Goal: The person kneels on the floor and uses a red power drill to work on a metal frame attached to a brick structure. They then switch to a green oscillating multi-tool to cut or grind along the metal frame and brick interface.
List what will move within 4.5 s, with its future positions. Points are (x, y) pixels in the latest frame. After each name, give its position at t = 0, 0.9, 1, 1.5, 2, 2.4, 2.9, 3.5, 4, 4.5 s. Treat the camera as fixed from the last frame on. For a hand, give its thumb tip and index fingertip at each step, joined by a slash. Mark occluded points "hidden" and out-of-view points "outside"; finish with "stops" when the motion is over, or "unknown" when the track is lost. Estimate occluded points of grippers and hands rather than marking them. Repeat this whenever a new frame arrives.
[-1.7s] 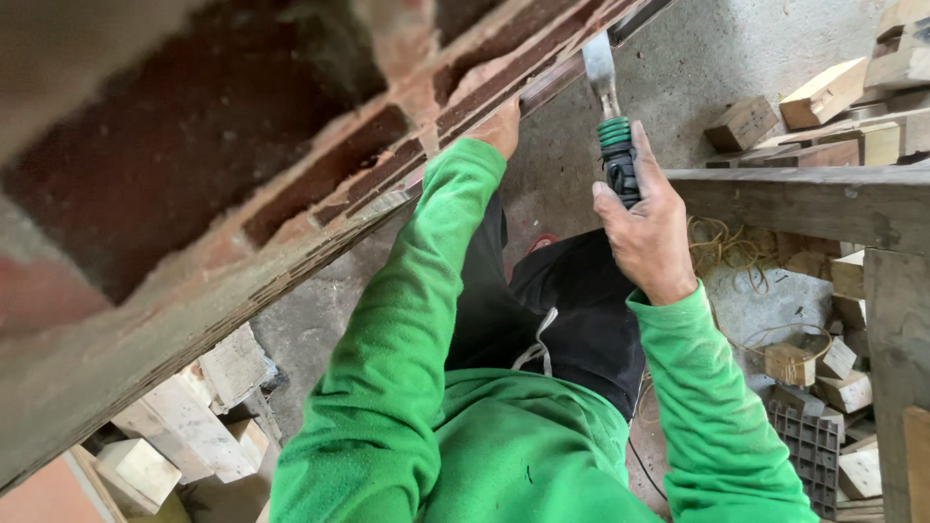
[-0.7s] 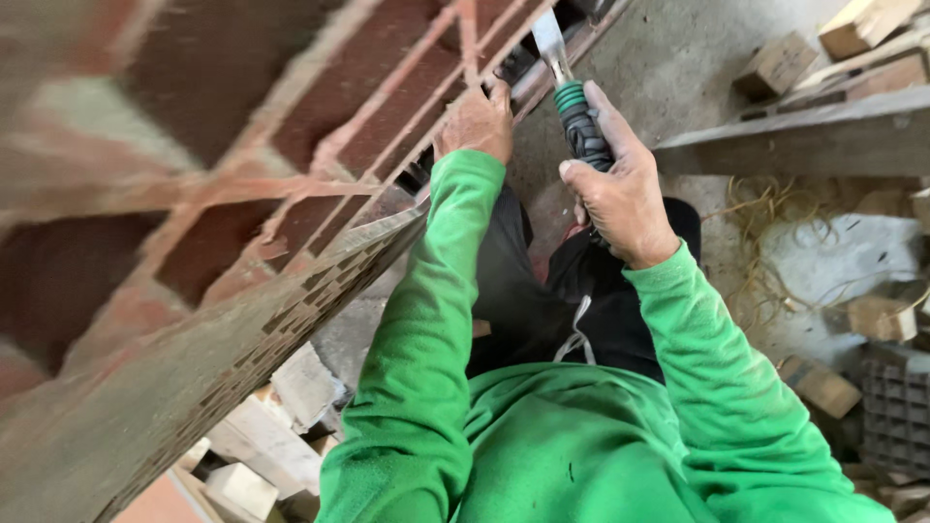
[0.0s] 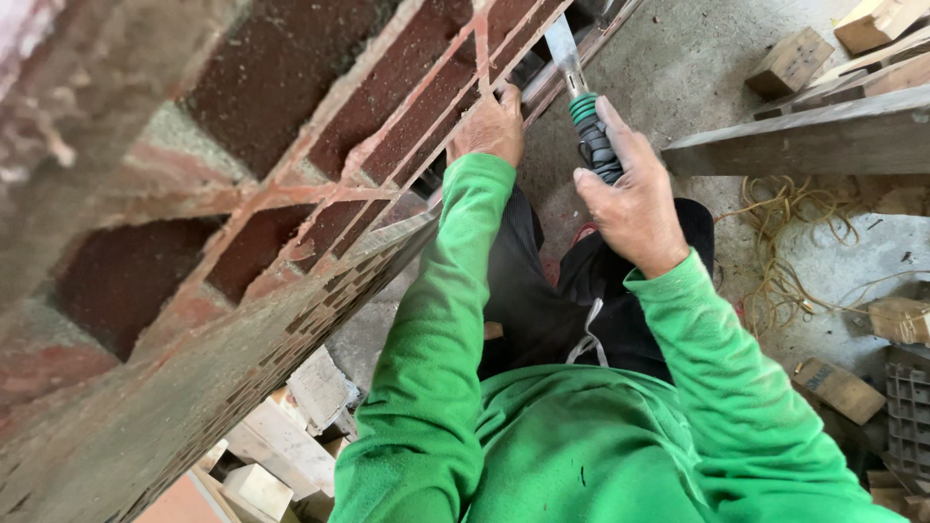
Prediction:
green-handled soldering iron: (584, 109) (606, 97) (605, 94) (595, 95) (605, 114) (601, 114) (605, 110) (635, 103) (608, 104) (594, 102)
left hand: (511, 89)/(506, 106) (507, 84)/(492, 98) (507, 85)/(495, 101) (511, 95)/(510, 107) (510, 95)/(513, 103) (503, 98)/(505, 107) (501, 92)/(500, 105) (517, 99)/(511, 90) (535, 104)/(532, 72) (536, 99)/(525, 86)
right hand: (580, 173)/(605, 98) (604, 166)/(625, 86) (609, 164)/(630, 86) (596, 155)/(618, 85) (597, 181)/(621, 110) (597, 179)/(621, 108) (603, 174)/(624, 102) (641, 174)/(660, 96) (610, 164)/(631, 94) (594, 153)/(617, 93)

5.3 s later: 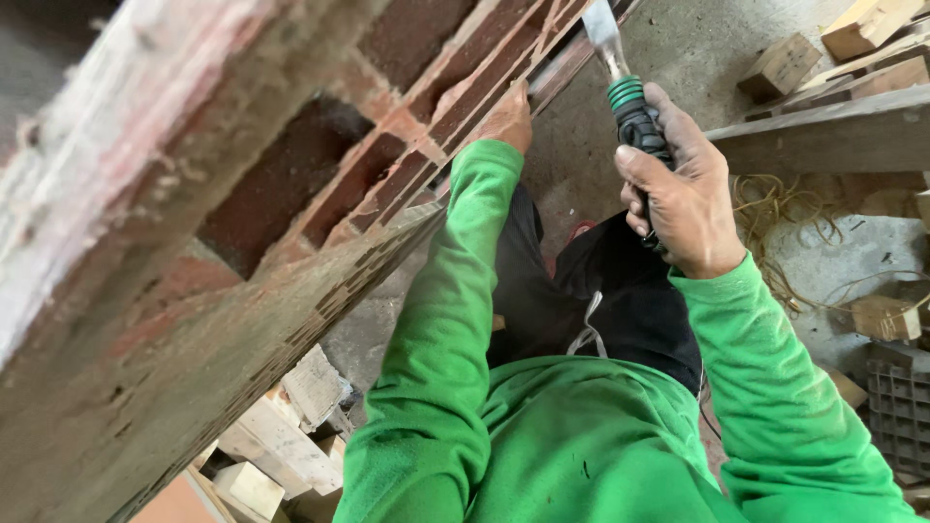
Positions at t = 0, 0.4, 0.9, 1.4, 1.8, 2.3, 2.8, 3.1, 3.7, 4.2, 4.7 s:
green-handled soldering iron: (626, 94) (613, 107) (623, 96) (629, 64) (620, 63) (631, 65) (631, 68) (632, 65) (625, 87) (637, 81) (627, 136)
left hand: (518, 92)/(518, 79) (515, 88)/(510, 89) (508, 78)/(498, 96) (510, 76)/(502, 97) (510, 82)/(501, 98) (512, 77)/(504, 93) (513, 77)/(507, 94) (514, 78)/(505, 91) (517, 73)/(506, 86) (518, 71)/(507, 87) (514, 70)/(501, 82)
right hand: (626, 158)/(650, 86) (630, 159)/(637, 101) (653, 141)/(636, 92) (660, 104)/(632, 78) (664, 93)/(619, 118) (662, 104)/(631, 81) (668, 105)/(632, 87) (667, 106)/(633, 95) (655, 126)/(632, 86) (654, 130)/(631, 100) (637, 174)/(616, 173)

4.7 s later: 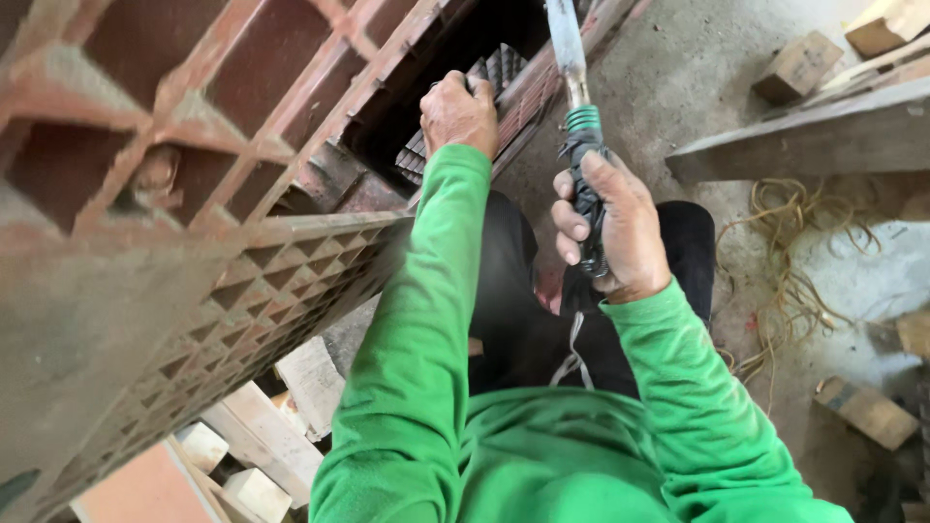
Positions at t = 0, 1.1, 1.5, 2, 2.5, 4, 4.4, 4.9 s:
green-handled soldering iron: (583, 121) (574, 134) (580, 133) (587, 131) (580, 126) (587, 105) (588, 89) (577, 102)
left hand: (477, 75)/(468, 89) (580, 152)/(603, 158) (591, 155)/(610, 154) (593, 144)/(613, 164) (578, 140)/(604, 154) (591, 120)/(597, 145) (596, 104)/(597, 124) (567, 124)/(598, 128)
right hand: (595, 158)/(578, 161) (575, 203)/(597, 136) (587, 211)/(604, 138) (602, 200)/(604, 133) (588, 193)/(601, 129) (614, 160)/(589, 122) (629, 133)/(595, 134) (584, 164)/(596, 98)

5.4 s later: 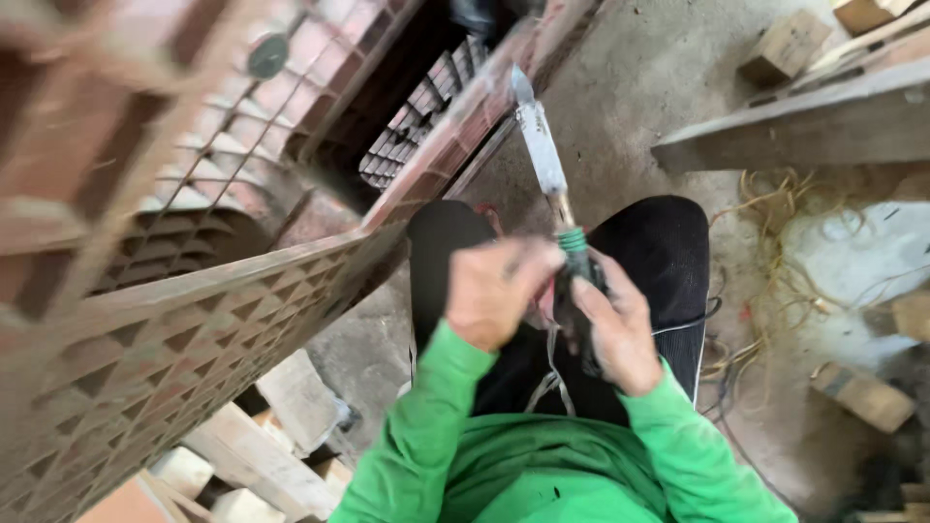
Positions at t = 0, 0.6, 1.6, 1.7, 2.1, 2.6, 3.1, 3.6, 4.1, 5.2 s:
green-handled soldering iron: (571, 241) (581, 196) (579, 195) (586, 193) (570, 193) (580, 194) (589, 192) (583, 190) (570, 209) (566, 188)
left hand: (550, 241)/(545, 232) (540, 50)/(507, 59) (553, 42)/(505, 43) (551, 45)/(513, 48) (551, 55)/(520, 57) (556, 54)/(510, 54) (552, 55)/(503, 53) (557, 52)/(509, 54) (534, 36)/(502, 68) (533, 34)/(497, 91)
right hand: (579, 274)/(570, 242) (595, 218)/(568, 196) (585, 214)/(563, 200) (586, 214)/(564, 197) (571, 213)/(554, 195) (577, 212)/(566, 188) (586, 213)/(581, 189) (579, 210)/(573, 188) (573, 222)/(554, 223) (570, 205)/(544, 199)

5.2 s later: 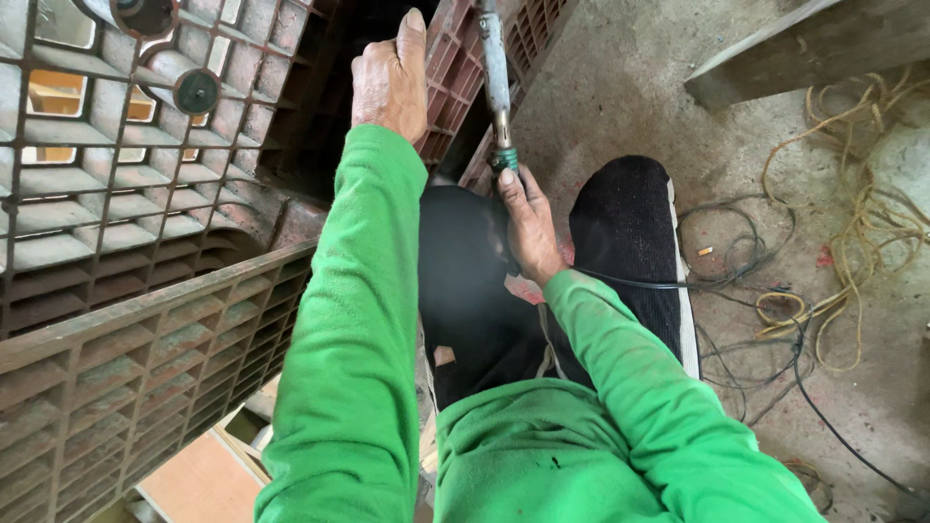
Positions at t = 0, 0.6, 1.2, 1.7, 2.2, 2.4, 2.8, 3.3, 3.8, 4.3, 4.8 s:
green-handled soldering iron: (504, 158) (503, 170) (499, 160) (500, 162) (498, 160) (499, 161) (499, 177) (498, 165) stops
left hand: (414, 17)/(416, 80) (415, 21)/(416, 74) (409, 14)/(406, 59) (403, 20)/(401, 69) (401, 18)/(404, 70) (404, 15)/(402, 68) (401, 17)/(396, 58) (405, 27)/(404, 27) (407, 13)/(409, 37) (404, 7)/(410, 75) (403, 14)/(410, 66)
right hand: (507, 176)/(490, 174) (511, 179)/(493, 188) (500, 177)/(488, 179) (504, 173)/(485, 173) (506, 171)/(479, 174) (505, 173)/(482, 173) (503, 187)/(489, 193) (504, 178)/(488, 183) (496, 176)/(478, 178) (497, 177)/(480, 186) (496, 175)/(485, 190)

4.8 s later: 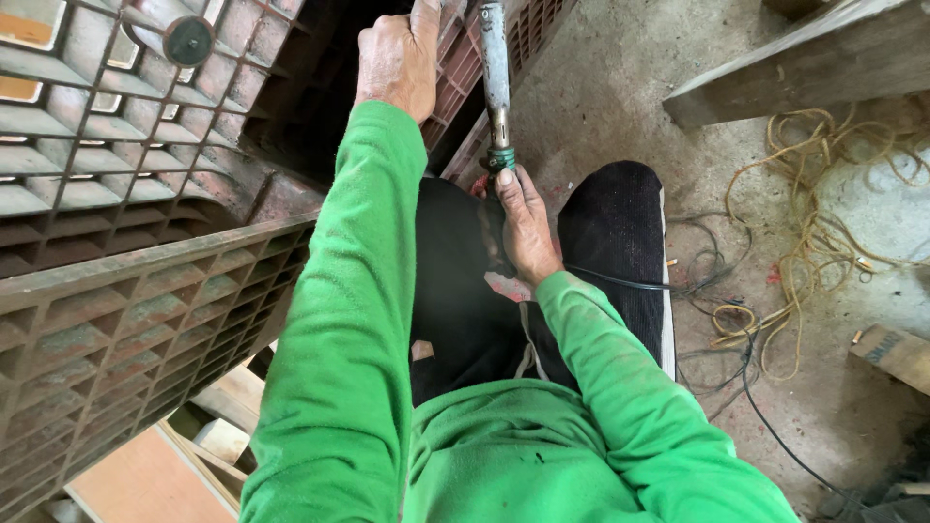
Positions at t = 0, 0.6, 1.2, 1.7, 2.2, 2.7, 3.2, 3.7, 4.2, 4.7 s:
green-handled soldering iron: (501, 157) (503, 158) (500, 159) (500, 156) (502, 154) (501, 151) (504, 150) (502, 152) (488, 137) (484, 162)
left hand: outside/(424, 50) (502, 177)/(505, 177) (506, 180)/(504, 187) (507, 179)/(500, 189) (509, 174)/(505, 184) (506, 165)/(508, 179) (510, 165)/(508, 180) (511, 163)/(504, 172) (490, 160)/(480, 157) (483, 178)/(484, 191)
right hand: (506, 170)/(490, 185) (506, 185)/(494, 176) (508, 183)/(491, 173) (512, 183)/(493, 174) (512, 179)/(492, 174) (508, 179)/(494, 166) (512, 181)/(493, 165) (514, 178)/(496, 164) (506, 174)/(490, 160) (490, 178)/(478, 180)

